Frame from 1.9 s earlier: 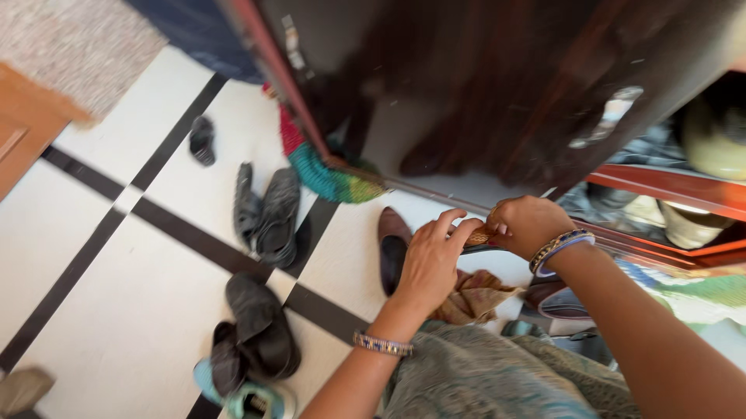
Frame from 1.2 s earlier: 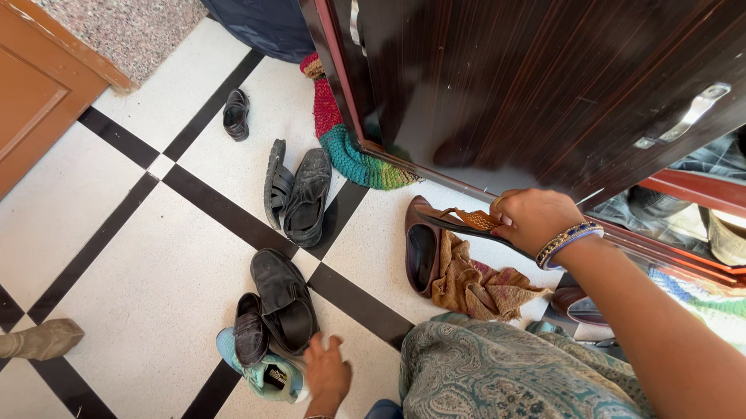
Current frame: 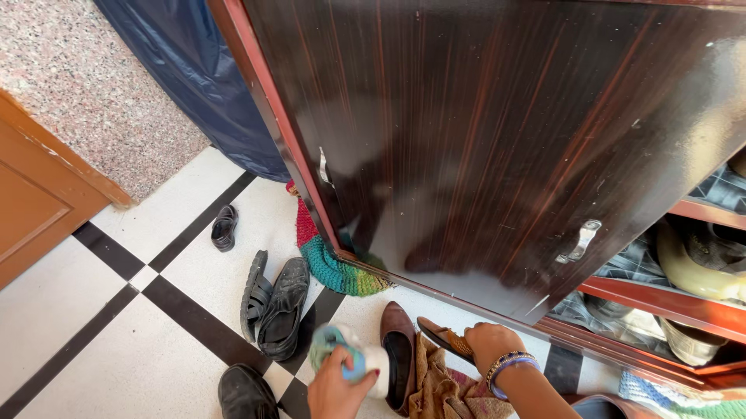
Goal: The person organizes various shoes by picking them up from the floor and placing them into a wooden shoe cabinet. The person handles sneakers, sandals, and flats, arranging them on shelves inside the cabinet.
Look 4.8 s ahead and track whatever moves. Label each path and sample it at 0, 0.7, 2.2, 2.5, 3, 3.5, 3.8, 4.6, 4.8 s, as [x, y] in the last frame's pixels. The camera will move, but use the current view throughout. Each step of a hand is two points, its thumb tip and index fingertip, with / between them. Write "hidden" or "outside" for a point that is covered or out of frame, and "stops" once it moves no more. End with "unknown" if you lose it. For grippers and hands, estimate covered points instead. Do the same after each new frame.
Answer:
brown thong sandal: [449, 340] [432, 349] stops
teal sneaker: [347, 358] [409, 366] outside outside outside outside outside [709, 258] [694, 259]
left hand: [376, 372]/[348, 368] [426, 408]/[412, 383] outside outside outside outside [730, 359]/outside [710, 320]/[731, 297] [696, 320]/[709, 290]
right hand: [483, 350]/[475, 344] [467, 341]/[470, 322] outside outside outside outside outside [741, 328]/outside [717, 323]/[737, 281]

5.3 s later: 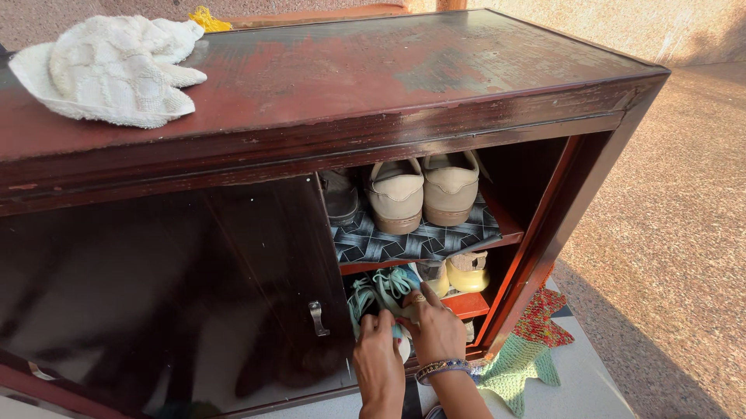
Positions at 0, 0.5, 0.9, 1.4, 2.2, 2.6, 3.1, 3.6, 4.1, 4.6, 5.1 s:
teal sneaker: [369, 305] [367, 307] [365, 304] [338, 293] hidden hidden [350, 286] stops
teal sneaker: [402, 291] [403, 294] [404, 294] [376, 284] [389, 289] [390, 280] [380, 285] stops
left hand: [393, 341]/[389, 324] [392, 347]/[401, 301] [408, 326]/[404, 311] [374, 282]/[364, 282] [390, 279]/[370, 284] [395, 283]/[377, 275] [394, 397]/[402, 390] outside outside outside outside
right hand: [406, 322]/[409, 304] [405, 323]/[433, 315] [421, 322]/[431, 298] [415, 297]/[419, 282] [405, 297]/[410, 287] [406, 298]/[409, 288] [394, 348]/[403, 329] [346, 403]/[347, 375] [359, 401]/[359, 377] [376, 405]/[379, 380] outside

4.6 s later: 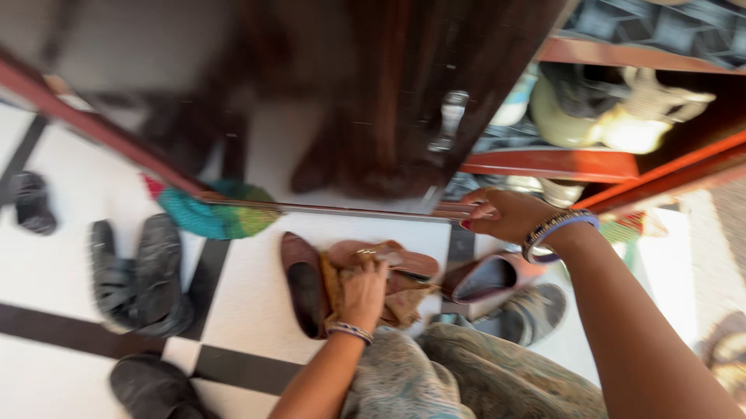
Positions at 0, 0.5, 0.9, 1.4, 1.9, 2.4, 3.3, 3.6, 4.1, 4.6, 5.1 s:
brown pointed flat: [304, 283] [291, 284] [283, 308] [243, 317] [269, 297] [305, 274] stops
brown pointed flat: [490, 277] [490, 277] [490, 277] [490, 277] [490, 277] [490, 277] [490, 277] [490, 277] [490, 277] [512, 287] [520, 287]
left hand: [378, 275]/[380, 263] [322, 320]/[322, 310] [295, 373]/[302, 363] [276, 373]/[279, 363] [285, 361]/[291, 349] [342, 314]/[353, 301] [369, 266]/[369, 263] [377, 266]/[374, 270] [470, 296]/[473, 288] [492, 327]/[499, 318] [497, 329]/[505, 320]
right hand: [469, 226]/[471, 203] [369, 274]/[375, 249] [295, 292]/[290, 262] [234, 320]/[224, 283] [247, 320]/[239, 285] [356, 250]/[350, 217] [518, 236]/[521, 201] [569, 245]/[580, 209] [511, 218]/[521, 192] [601, 244]/[612, 220] [594, 367]/[602, 356]

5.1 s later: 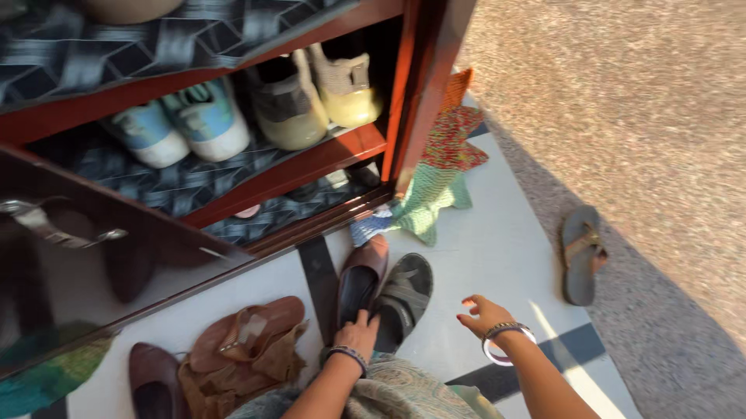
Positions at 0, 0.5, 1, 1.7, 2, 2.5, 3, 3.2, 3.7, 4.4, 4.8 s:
brown pointed flat: [156, 382] [156, 382] [156, 382] outside outside [119, 418] [102, 341] [201, 221] [129, 115] hidden outside
brown pointed flat: [360, 285] [330, 293] outside outside outside outside [82, 287] [92, 179] outside hidden outside
left hand: [367, 332]/[374, 318] [318, 304]/[304, 278] outside outside outside [86, 416]/outside outside outside unknown
right hand: [457, 318]/[464, 302] [283, 335]/[303, 277] outside/[94, 386] outside outside/[67, 379] [64, 401]/[95, 320] outside/[40, 332] outside/[5, 215] unknown

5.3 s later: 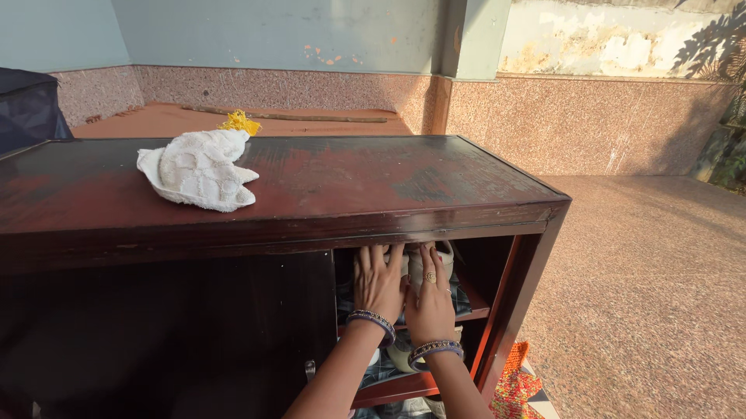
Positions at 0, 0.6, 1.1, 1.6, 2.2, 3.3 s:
left hand: [403, 277]/[402, 238] outside/[364, 414] outside outside outside outside
right hand: [411, 285]/[425, 249] outside outside outside outside outside

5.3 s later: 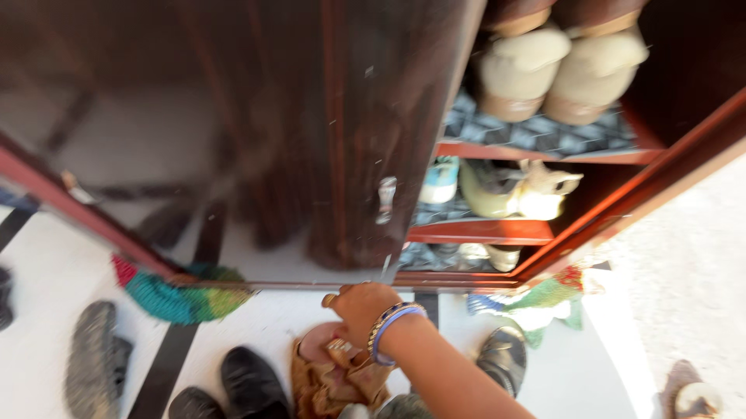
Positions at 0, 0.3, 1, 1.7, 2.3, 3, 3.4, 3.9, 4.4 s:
black loafer: [254, 384] [268, 380] outside [551, 348] [465, 336] [451, 328] [482, 309] [451, 324] [437, 324]
black loafer: [196, 405] [240, 381] [381, 329] [381, 320] [377, 311] [383, 312] [348, 307] [373, 317] [365, 325]
left hand: outside/[273, 409] outside/[264, 385] [410, 324]/[397, 261] [388, 308]/[381, 257] [369, 279]/[370, 262] [372, 283]/[372, 266] [339, 265]/[338, 257] [362, 273]/[361, 266] [366, 277]/[360, 269]
right hand: [336, 335]/[328, 304] [335, 373]/[318, 297] [443, 333]/[468, 262] [525, 270]/[513, 274] [466, 272]/[463, 282] [461, 269]/[453, 269] [492, 259]/[484, 257] [463, 265]/[452, 263] [442, 266]/[434, 271]

